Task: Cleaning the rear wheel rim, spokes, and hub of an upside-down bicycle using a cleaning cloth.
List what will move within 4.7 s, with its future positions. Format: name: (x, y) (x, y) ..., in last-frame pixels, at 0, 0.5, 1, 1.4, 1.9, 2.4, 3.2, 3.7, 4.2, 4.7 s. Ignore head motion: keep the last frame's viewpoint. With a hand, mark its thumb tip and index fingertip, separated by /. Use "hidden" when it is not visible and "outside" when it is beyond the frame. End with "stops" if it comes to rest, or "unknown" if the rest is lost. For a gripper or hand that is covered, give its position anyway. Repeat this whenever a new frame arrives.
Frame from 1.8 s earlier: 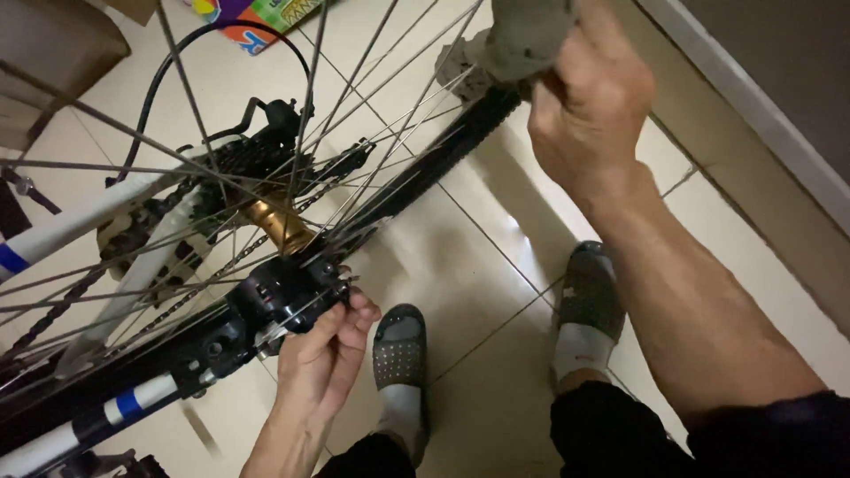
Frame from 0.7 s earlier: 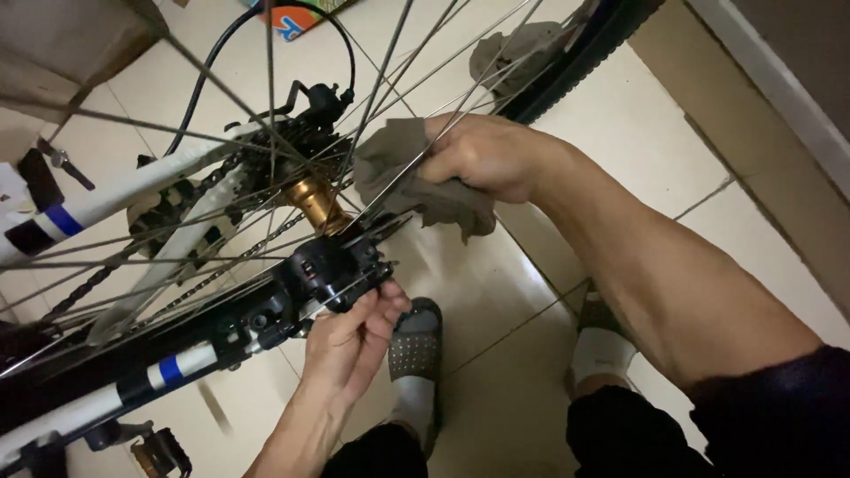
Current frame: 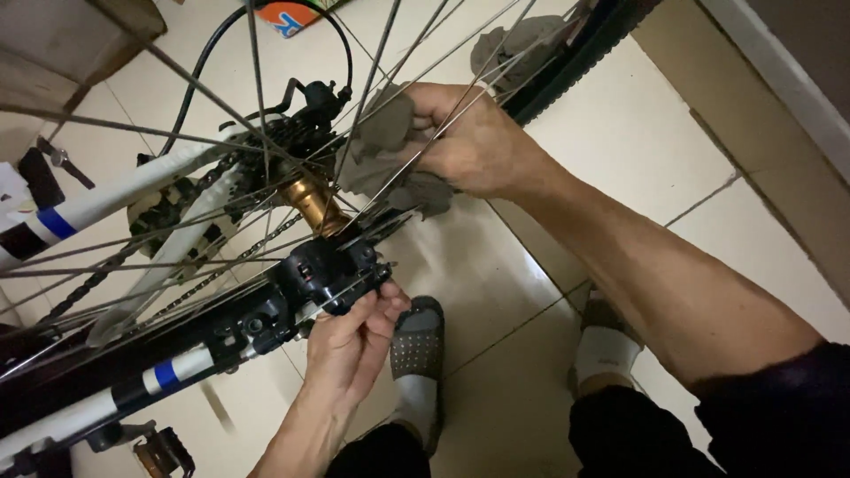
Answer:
grey cleaning cloth: (388, 153) (405, 157) (388, 176) (392, 182) (540, 99) (445, 144) (396, 192) (392, 178) (438, 137) (522, 93)
right hand: (387, 165)/(374, 139) (421, 157)/(422, 154) (449, 207)/(434, 193) (448, 191)/(428, 192) (536, 156)/(532, 118) (492, 164)/(455, 138) (443, 202)/(377, 192) (454, 187)/(395, 188) (495, 140)/(454, 133) (552, 102)/(540, 73)

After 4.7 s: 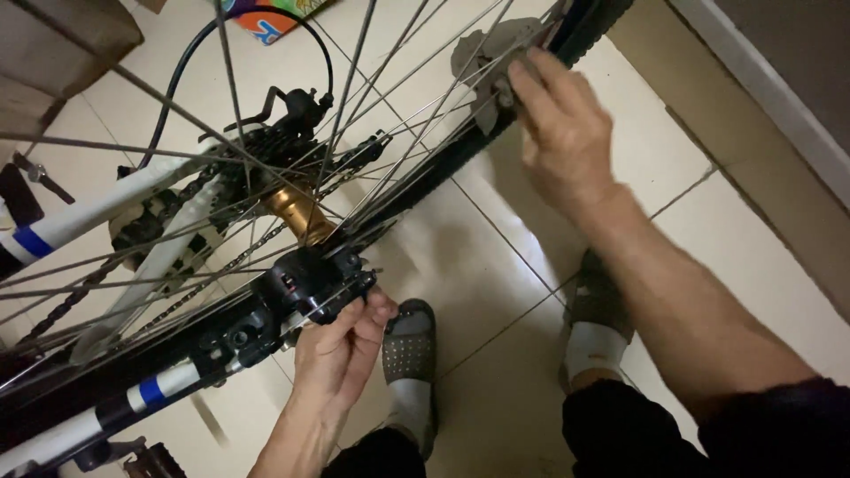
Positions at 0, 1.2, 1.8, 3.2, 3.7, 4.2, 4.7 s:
grey cleaning cloth: (497, 90) (468, 151) (476, 132) (480, 169) (471, 146) (524, 71) (478, 84)
left hand: (357, 302)/(363, 287) (356, 300)/(363, 285) (359, 301)/(366, 282) (355, 301)/(365, 282) (365, 305)/(370, 294) (373, 307)/(377, 305) (369, 303)/(373, 307)
right hand: (527, 98)/(512, 69) (468, 162)/(472, 135) (468, 151)/(469, 127) (510, 137)/(491, 135) (487, 111)/(474, 113) (554, 30)/(544, 7) (460, 135)/(448, 157)

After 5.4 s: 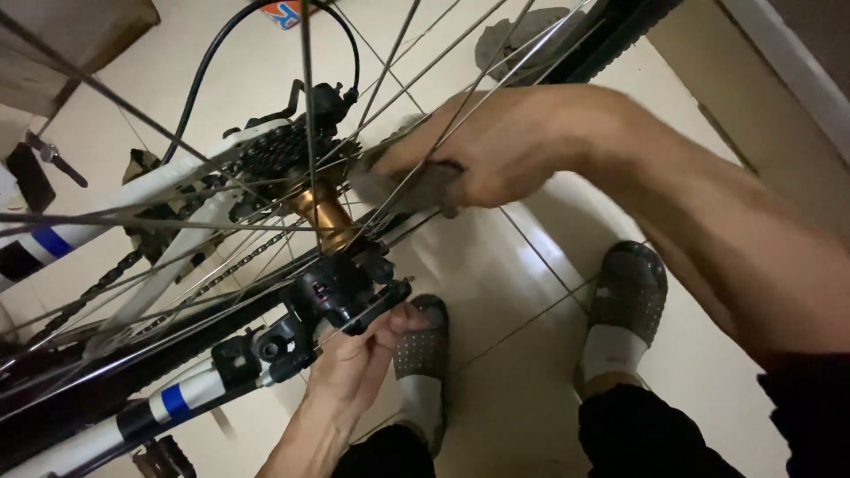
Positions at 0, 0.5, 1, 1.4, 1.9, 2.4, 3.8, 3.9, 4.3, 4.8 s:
grey cleaning cloth: (405, 183) (412, 181) (523, 84) (456, 163) (516, 98) (556, 65) (468, 170) (498, 144) (455, 187) (433, 182)
left hand: (386, 304)/(389, 307) (379, 309)/(390, 310) (377, 299)/(391, 296) (378, 306)/(383, 299) (382, 307)/(385, 298) (378, 306)/(383, 294) (373, 309)/(377, 310) (373, 308)/(376, 321) (374, 307)/(380, 306) (376, 309)/(383, 300)
right hand: (452, 193)/(389, 192) (473, 176)/(413, 196) (551, 113)/(543, 55) (471, 185)/(450, 150) (545, 92)/(518, 83) (583, 85)/(575, 39) (485, 176)/(478, 132) (512, 153)/(503, 113) (459, 199)/(463, 174) (446, 215)/(429, 189)

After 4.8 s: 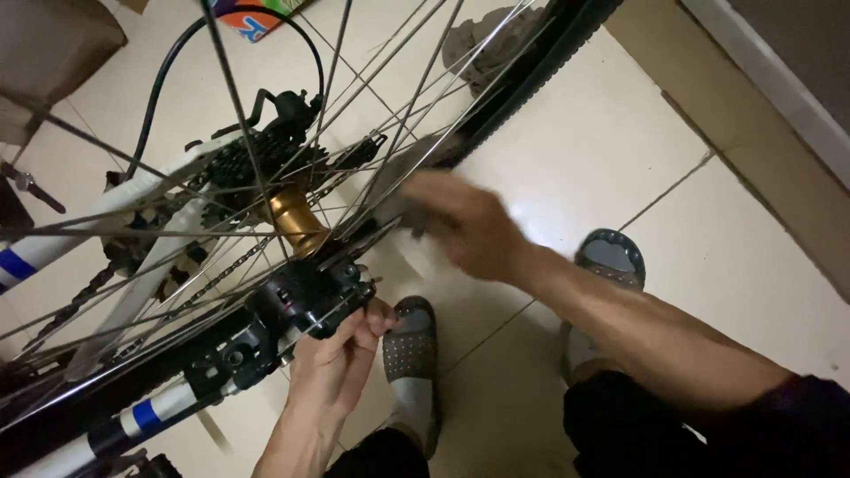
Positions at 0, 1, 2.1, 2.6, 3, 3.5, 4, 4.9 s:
grey cleaning cloth: (409, 183) (456, 157) (450, 134) (408, 146) (504, 167) (486, 133) (526, 90) (390, 143)
right hand: (424, 215)/(404, 190) (450, 163)/(457, 124) (458, 141)/(439, 118) (442, 173)/(417, 150) (535, 139)/(520, 135) (513, 104)/(495, 101) (552, 61)/(538, 33) (394, 165)/(371, 167)

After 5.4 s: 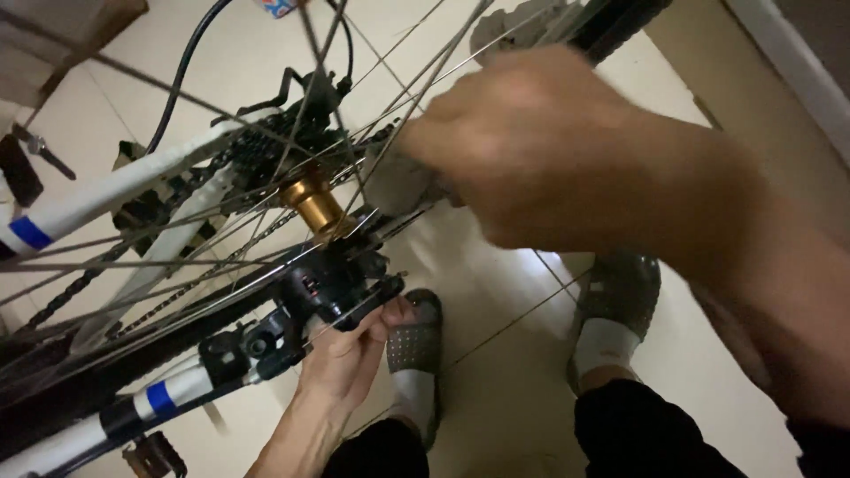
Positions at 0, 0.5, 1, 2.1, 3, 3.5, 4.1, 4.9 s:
grey cleaning cloth: (401, 179) (368, 181) (376, 200) (485, 169) (513, 115) (588, 93) (510, 109) (528, 131)
left hand: (379, 301)/(378, 308) (377, 303)/(389, 296) (377, 303)/(373, 318) (373, 302)/(379, 292) (374, 305)/(381, 301) (373, 303)/(379, 294) (372, 303)/(377, 286) (375, 305)/(382, 298)
right hand: (459, 153)/(432, 166) (381, 179)/(370, 152) (471, 182)/(376, 215) (514, 190)/(493, 134) (554, 119)/(521, 66) (585, 116)/(601, 53) (522, 126)/(492, 106) (524, 147)/(508, 125)

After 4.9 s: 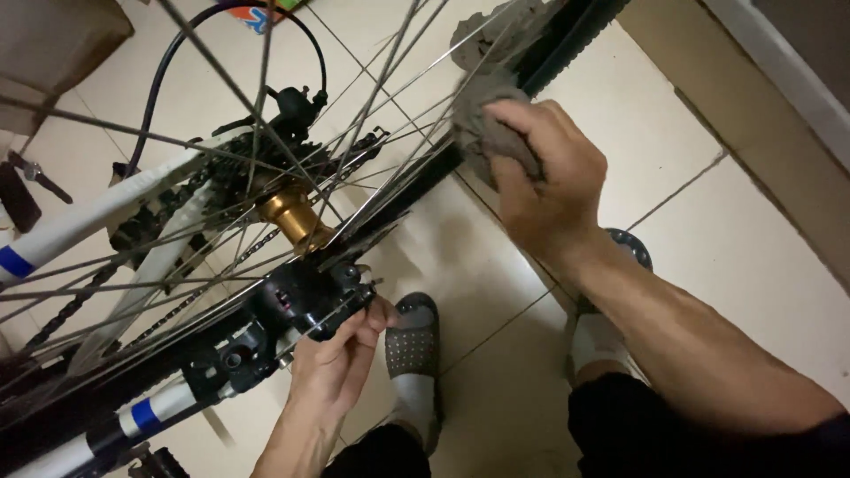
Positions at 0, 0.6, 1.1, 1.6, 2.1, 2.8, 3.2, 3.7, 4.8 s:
grey cleaning cloth: (491, 130) (513, 92) (512, 92) (498, 137) (517, 90) (474, 41) (473, 58) (455, 91) (541, 26)
left hand: (360, 310)/(367, 303) (363, 310)/(369, 303) (358, 312)/(364, 301) (360, 310)/(364, 311) (361, 309)/(357, 340) (356, 305)/(365, 306) (356, 307)/(355, 331) (354, 305)/(358, 329) (352, 304)/(352, 335)
right hand: (490, 146)/(471, 126) (521, 129)/(493, 101) (526, 115)/(508, 83) (531, 110)/(515, 101) (542, 60)/(528, 35) (490, 45)/outside (477, 101)/(470, 72) (475, 138)/(464, 103) (532, 77)/(540, 9)

